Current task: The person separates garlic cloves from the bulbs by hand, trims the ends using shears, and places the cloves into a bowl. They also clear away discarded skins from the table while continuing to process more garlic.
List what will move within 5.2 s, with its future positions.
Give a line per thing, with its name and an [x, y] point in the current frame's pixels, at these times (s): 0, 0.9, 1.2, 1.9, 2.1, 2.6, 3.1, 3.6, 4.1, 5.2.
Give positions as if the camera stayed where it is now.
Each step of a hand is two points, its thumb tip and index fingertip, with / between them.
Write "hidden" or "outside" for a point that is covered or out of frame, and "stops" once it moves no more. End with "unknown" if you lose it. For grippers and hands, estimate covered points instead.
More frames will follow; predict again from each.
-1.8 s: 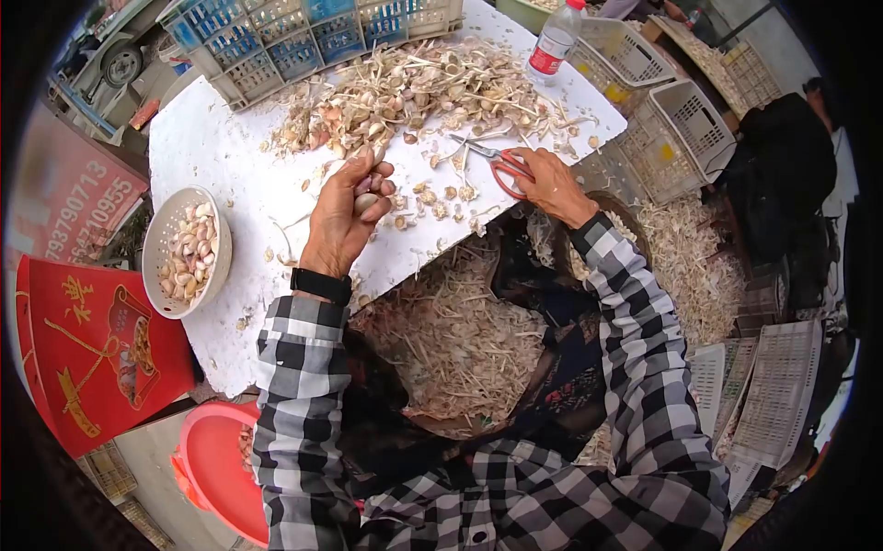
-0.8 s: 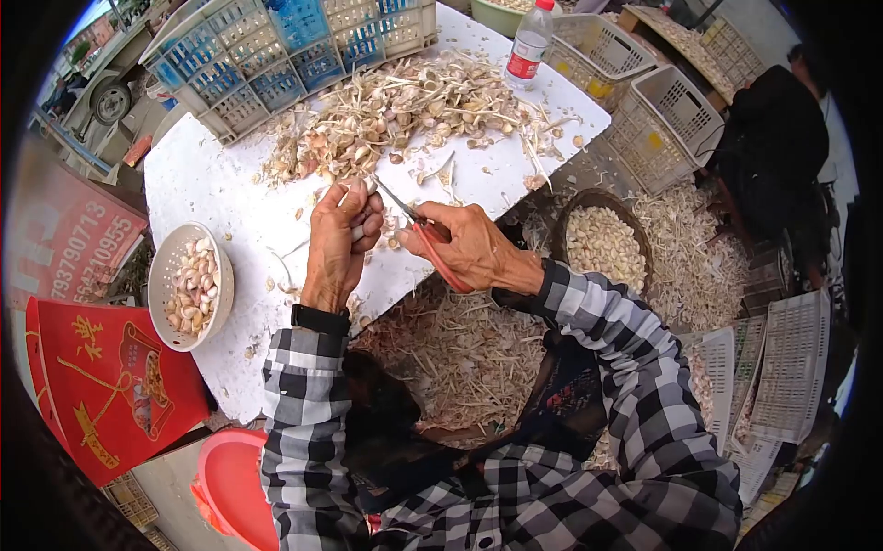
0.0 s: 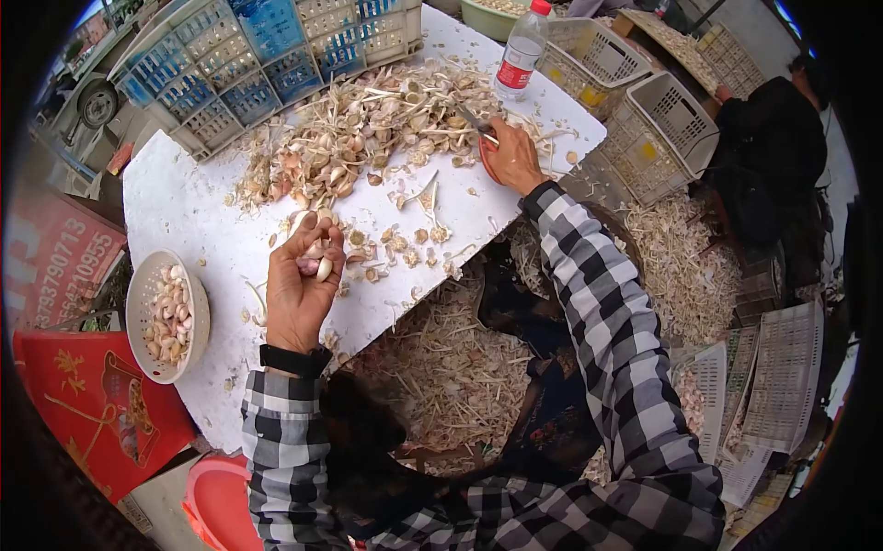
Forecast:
red-handled scissors: [484, 135] [412, 196] [483, 190] [479, 215] stops
handful of garlic cloves: [316, 262] [356, 249] [310, 248] [288, 261] [281, 266] [277, 265] [282, 266] [289, 265] [294, 267] hidden
left hand: [313, 230]/[313, 215] [351, 208]/[362, 216] [291, 211]/[303, 214] [273, 229]/[285, 231] [268, 233]/[277, 229] [263, 231]/[272, 223] [271, 232]/[277, 220] [277, 229]/[284, 217] [282, 235]/[290, 218] [346, 236]/[350, 225]
right hand: [487, 141]/[493, 130] [423, 196]/[436, 168] [496, 193]/[501, 174] [409, 168]/[408, 159] [433, 137]/[431, 130] [422, 158]/[419, 154] [416, 161]/[413, 158] [407, 174]/[409, 167] [379, 195]/[371, 183] [347, 248]/[346, 228]

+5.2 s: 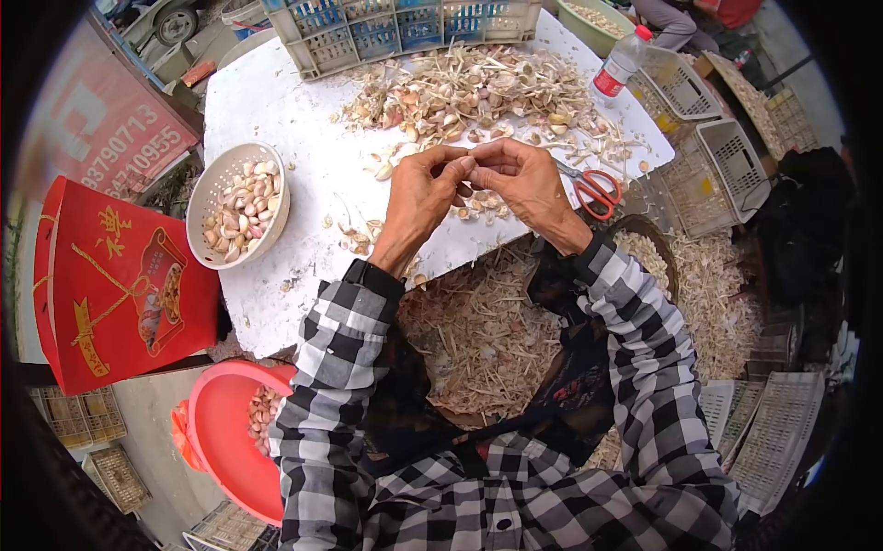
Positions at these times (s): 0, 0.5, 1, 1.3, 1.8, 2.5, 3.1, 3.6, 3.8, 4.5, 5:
left hand: [474, 161]/[472, 156] [437, 152]/[443, 158] [444, 150]/[448, 157] [441, 147]/[448, 158] [436, 158]/[452, 165] [435, 157]/[443, 155] [439, 147]/[453, 155] [542, 423]/[494, 390] [521, 119]/[461, 146] [449, 203]/[468, 232] [398, 157]/[418, 152]
right hand: [472, 171]/[471, 157] [453, 164]/[457, 157] [457, 162]/[450, 152] [456, 161]/[455, 153] [466, 155]/[467, 143] outside [637, 468]/[537, 477] [539, 152]/[539, 149] [531, 158]/[538, 150] [544, 126]/[545, 137] [429, 126]/[436, 136]

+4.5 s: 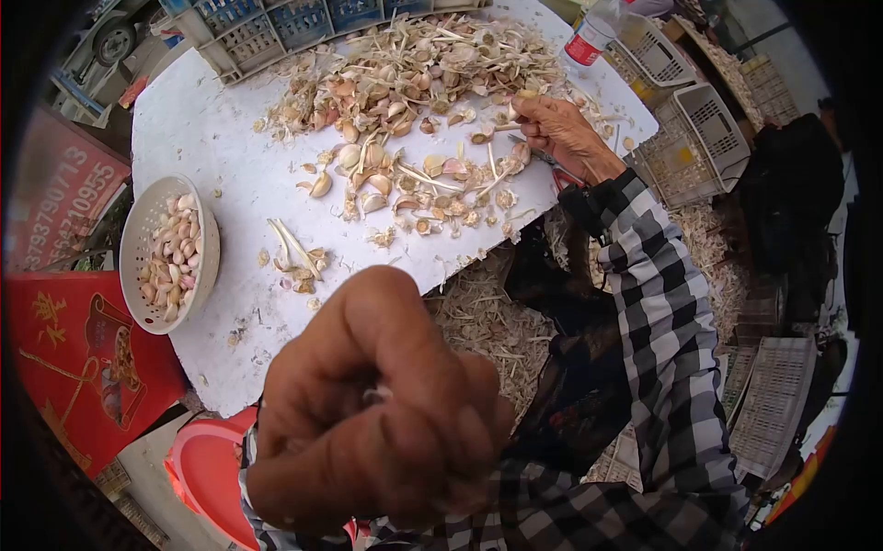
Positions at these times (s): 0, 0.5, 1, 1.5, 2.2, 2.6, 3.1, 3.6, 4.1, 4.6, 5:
handful of garlic cloves: hidden [351, 200] [318, 196] [333, 185] [356, 169] [295, 183] [321, 193] [317, 197] [314, 201] [301, 192] [295, 189]
left hand: [392, 407]/[445, 443] [332, 170]/[358, 160] [302, 163]/[312, 149] [384, 156]/[397, 163] [341, 143]/[352, 159] [275, 156]/[292, 149] [298, 166]/[314, 161] [296, 170]/[314, 166] [288, 172]/[308, 165] [274, 167]/[292, 165] [266, 168]/[286, 159]
right hand: [517, 106]/[518, 119] [366, 125]/[378, 136] [378, 153]/[383, 134] [400, 158]/[396, 154] [414, 134]/[404, 139] [388, 168]/[389, 164] [364, 151]/[362, 141] [358, 157]/[357, 141] [379, 178]/[383, 167] [361, 190]/[369, 173] unknown

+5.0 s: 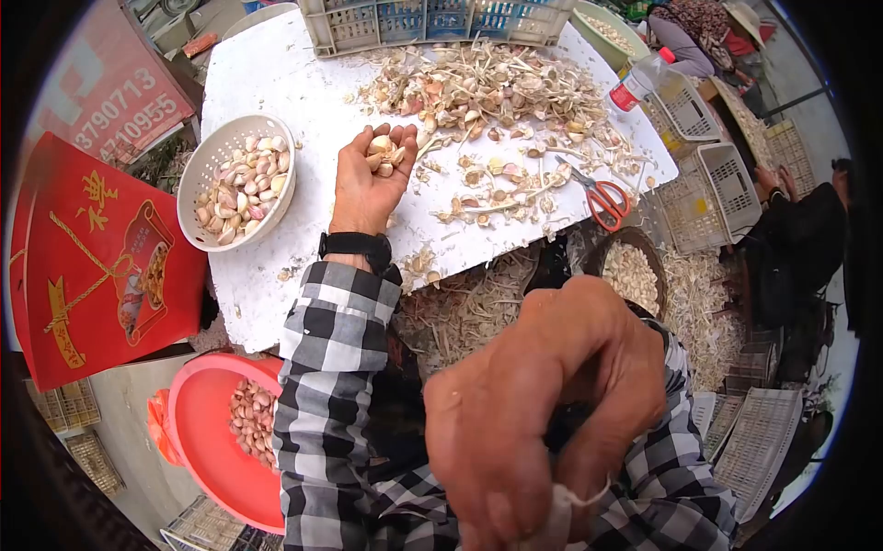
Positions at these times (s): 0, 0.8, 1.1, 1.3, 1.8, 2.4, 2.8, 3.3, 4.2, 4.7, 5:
handful of garlic cloves: hidden hidden [390, 150] [305, 168] [360, 162] [359, 152] [358, 146] [358, 138] [443, 189] [346, 151] [304, 157]
left hand: [365, 131]/[384, 129] [289, 86]/[312, 77] [338, 123]/[371, 121] [290, 143]/[314, 133] [353, 126]/[371, 123] [348, 246]/[322, 247] [338, 242]/[331, 242] [359, 107]/[370, 101] [445, 144]/[451, 164] [342, 122]/[350, 124] [291, 133]/[296, 137]
right hand: [583, 523]/[500, 482] outside [393, 170]/[393, 135] [411, 129]/[413, 123] [439, 141]/[429, 133] [493, 170]/[418, 143] [491, 168]/[481, 161] [481, 183]/[476, 179] [451, 154]/[452, 151] [490, 186]/[485, 179] [486, 194]/[489, 189]

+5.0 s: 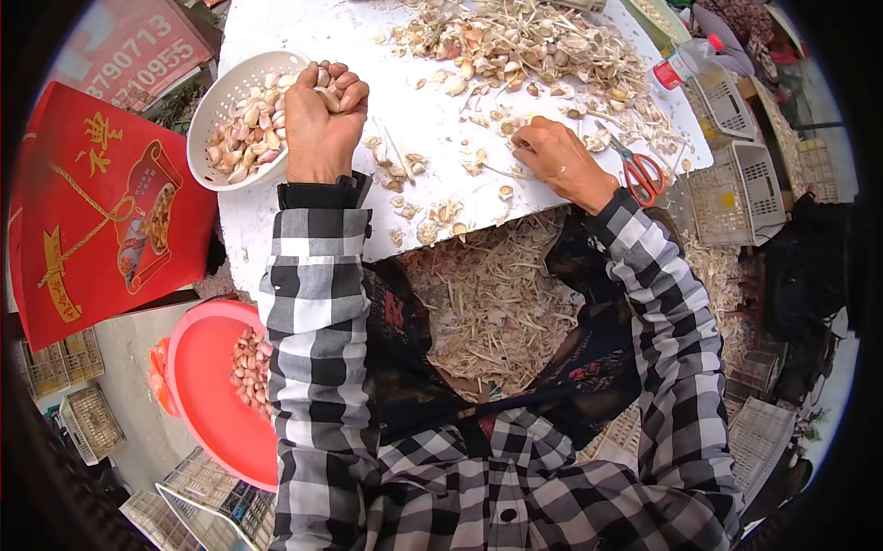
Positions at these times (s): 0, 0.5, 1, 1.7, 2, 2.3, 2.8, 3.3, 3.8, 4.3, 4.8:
red-handled scissors: [631, 161] [631, 161] [631, 161] [631, 161] [631, 161] [631, 161] [630, 160] [594, 158] [573, 178] [640, 146] [625, 147]
handful of garlic cloves: [328, 91] [351, 89] [370, 90] [430, 107] [471, 135] [484, 131] [478, 134] [519, 132] [521, 142] [297, 50] hidden
clump of garlic skins: [476, 163] [460, 163] [489, 243] hidden hidden hidden hidden hidden hidden hidden hidden
left hand: [316, 65]/[321, 69] [340, 59]/[348, 63] [367, 56]/[373, 62] [440, 70]/[450, 70] [481, 95]/[495, 106] [499, 96]/[509, 114] [498, 104]/[503, 109] [537, 131]/[533, 139] [536, 147]/[536, 155] [315, 37]/[304, 36] [515, 136]/[527, 124]
right hand: [523, 148]/[527, 144] [470, 160]/[462, 144] [517, 233]/[504, 222] [554, 125]/[552, 110] [551, 119]/[551, 96] [555, 104]/[543, 73] [639, 178]/[645, 160] [588, 173]/[595, 148] [574, 191]/[574, 167] [633, 144]/[626, 144] [616, 152]/[614, 157]

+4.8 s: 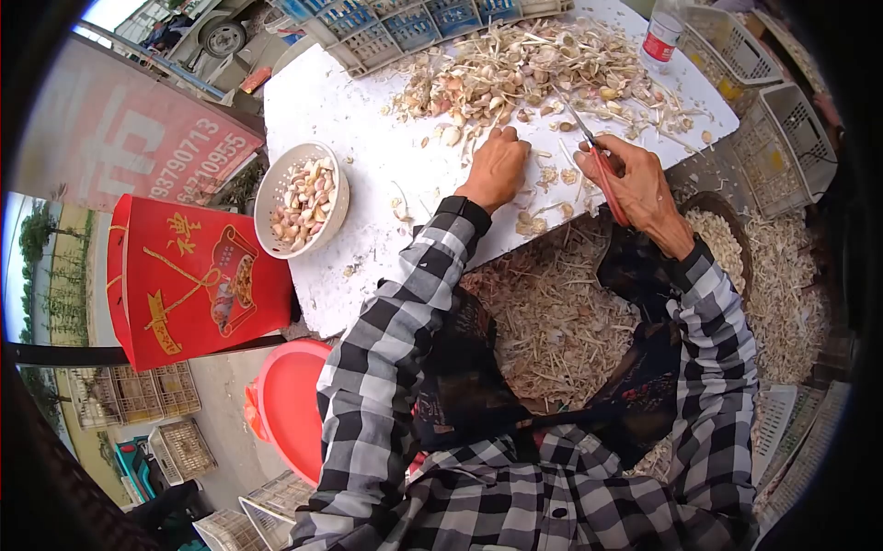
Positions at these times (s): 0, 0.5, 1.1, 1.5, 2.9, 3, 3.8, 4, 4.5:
red-handled scissors: [595, 149] [580, 170] [571, 175] [562, 179] [573, 117] [590, 117] [582, 181] [586, 192] [572, 111]
pale garlic clove: hidden [496, 131] [517, 136] [521, 137] [531, 180] [524, 176] [517, 173] [515, 172] [510, 170]
garlic clove with dry skin: hidden hidden hidden hidden [537, 149] [528, 146] [542, 171] [539, 178] hidden
left hand: [512, 167]/[521, 152] [503, 132]/[502, 125] [505, 134]/[507, 136] [512, 139]/[512, 138] [539, 147]/[552, 151] [533, 145]/[540, 149] [544, 174]/[539, 191] [541, 181]/[538, 199] [522, 137]/[537, 142]
right hand: [581, 159]/[593, 161] [569, 186]/[582, 174] [555, 196]/[570, 169] [548, 196]/[559, 178] [557, 127]/[560, 114] [572, 126]/[580, 115] [579, 195]/[577, 170] [584, 203]/[581, 183] [575, 117]/[575, 101]

